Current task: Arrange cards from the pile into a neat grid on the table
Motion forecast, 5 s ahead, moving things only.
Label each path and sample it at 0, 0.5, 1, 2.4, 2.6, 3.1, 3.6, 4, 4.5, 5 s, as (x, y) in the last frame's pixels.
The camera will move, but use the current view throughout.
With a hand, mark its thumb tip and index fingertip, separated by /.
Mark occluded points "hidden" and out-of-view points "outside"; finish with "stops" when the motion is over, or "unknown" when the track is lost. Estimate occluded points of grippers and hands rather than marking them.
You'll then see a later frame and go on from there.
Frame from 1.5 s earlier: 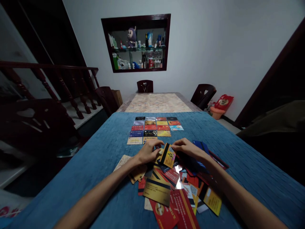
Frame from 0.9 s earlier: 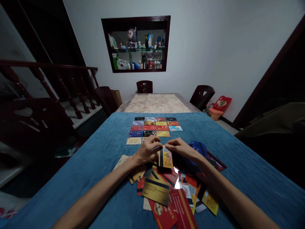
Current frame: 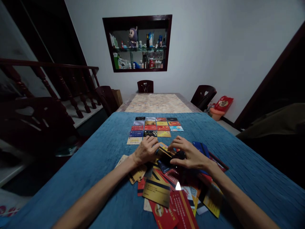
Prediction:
gold card with black stripe: (165, 154) (165, 149) (163, 145) (165, 142) stops
left hand: (163, 151)/(158, 149) (157, 144)/(159, 147) (156, 144)/(159, 142) (158, 148)/(163, 138) (160, 144)/(164, 136) (162, 142)/(163, 139) (161, 143)/(160, 141) (160, 143)/(161, 143) stops
right hand: (169, 161)/(169, 154) (173, 149)/(170, 150) (172, 146)/(169, 142) (172, 148)/(168, 138) (173, 144)/(169, 134) (173, 143)/(170, 136) (171, 144)/(169, 139) stops

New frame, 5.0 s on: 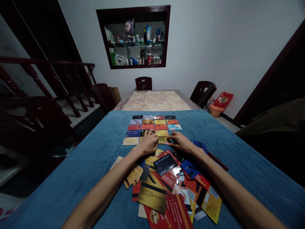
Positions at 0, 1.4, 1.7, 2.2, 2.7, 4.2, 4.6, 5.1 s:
dark navy card: (165, 164) (164, 165) (166, 163) (167, 158) (169, 151) (178, 130) stops
left hand: (158, 143)/(157, 145) (163, 156)/(159, 155) (164, 167)/(159, 160) (163, 162)/(161, 156) (163, 151)/(164, 146) (173, 129)/(173, 127) (173, 130)/(173, 128) (173, 131)/(172, 130)
right hand: (168, 145)/(166, 141) (168, 167)/(164, 156) (168, 167)/(165, 156) (170, 157)/(169, 153) (175, 148)/(173, 144) (182, 129)/(181, 127) (181, 132)/(180, 128) (181, 133)/(180, 130)

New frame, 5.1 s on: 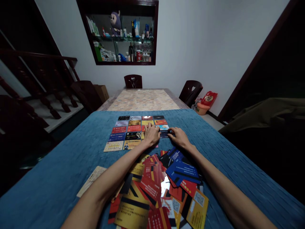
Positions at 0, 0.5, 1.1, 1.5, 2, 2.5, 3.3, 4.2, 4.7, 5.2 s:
blue card with white text: (183, 172) (183, 172) (183, 172) (183, 172) (183, 172) (183, 168) (184, 169) (183, 165) (180, 164) (177, 160)
left hand: (161, 132)/(159, 132) (162, 133)/(160, 133) (161, 136)/(160, 138) (159, 137)/(161, 137) (172, 158)/(172, 153) (177, 176)/(178, 168) (179, 181)/(173, 172) (178, 167)/(171, 173) (172, 160)/(176, 160) (169, 157)/(174, 155)
right hand: (169, 134)/(168, 131) (169, 134)/(168, 130) (168, 136)/(167, 133) (168, 135)/(168, 132) (169, 136)/(167, 133) (184, 166)/(182, 161) (190, 181)/(182, 164) (191, 168)/(188, 168) (188, 161)/(183, 160) (186, 163)/(181, 152)

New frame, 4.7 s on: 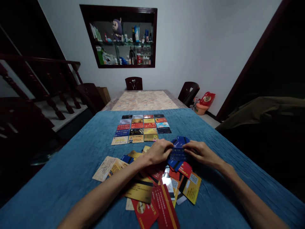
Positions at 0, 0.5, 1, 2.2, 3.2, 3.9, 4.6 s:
blue card with white text: (178, 154) (176, 151) (173, 147) (156, 146) (121, 133) stops
left hand: (171, 150)/(174, 150) (168, 147)/(173, 145) (165, 143)/(170, 142) (150, 150)/(154, 139) (116, 137)/(120, 131) stops
right hand: (185, 149)/(181, 150) (183, 151)/(178, 143) (181, 151)/(177, 141) (164, 150)/(160, 139) (128, 136)/(126, 130) stops

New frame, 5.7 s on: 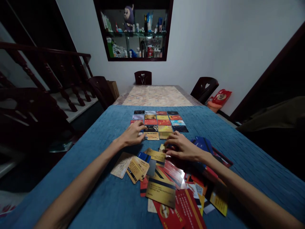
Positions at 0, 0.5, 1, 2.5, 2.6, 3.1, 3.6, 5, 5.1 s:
red card with pale text: hidden (170, 155) (175, 155) (174, 154) (177, 153) (173, 147) (174, 147) (169, 142) (168, 142)
left hand: (144, 135)/(148, 131) (169, 155)/(169, 152) (176, 164)/(172, 155) unknown
right hand: (165, 153)/(163, 148) (174, 176)/(167, 154) (177, 153)/(175, 150) (184, 154)/(178, 154) (183, 152)/(179, 152) (184, 146)/(179, 142) (183, 147)/(177, 141) (175, 147)/(173, 137) (174, 147)/(172, 137)

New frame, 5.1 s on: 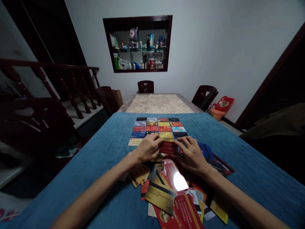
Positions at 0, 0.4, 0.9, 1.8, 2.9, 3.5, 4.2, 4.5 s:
red card with pale text: (169, 147) (160, 144) (148, 133) (140, 127) stops
left hand: (160, 148)/(165, 143) (152, 149)/(157, 139) (142, 139)/(146, 131) (135, 130)/(136, 129) (134, 131)/(136, 132) (134, 130)/(137, 130) (135, 131)/(137, 131) (135, 138)/(137, 138)
right hand: (174, 152)/(172, 142) (166, 150)/(163, 139) (152, 138)/(150, 129) (144, 129)/(143, 127) (145, 129)/(143, 129) (145, 129)/(143, 130) (147, 132)/(144, 131) (146, 143)/(144, 143)

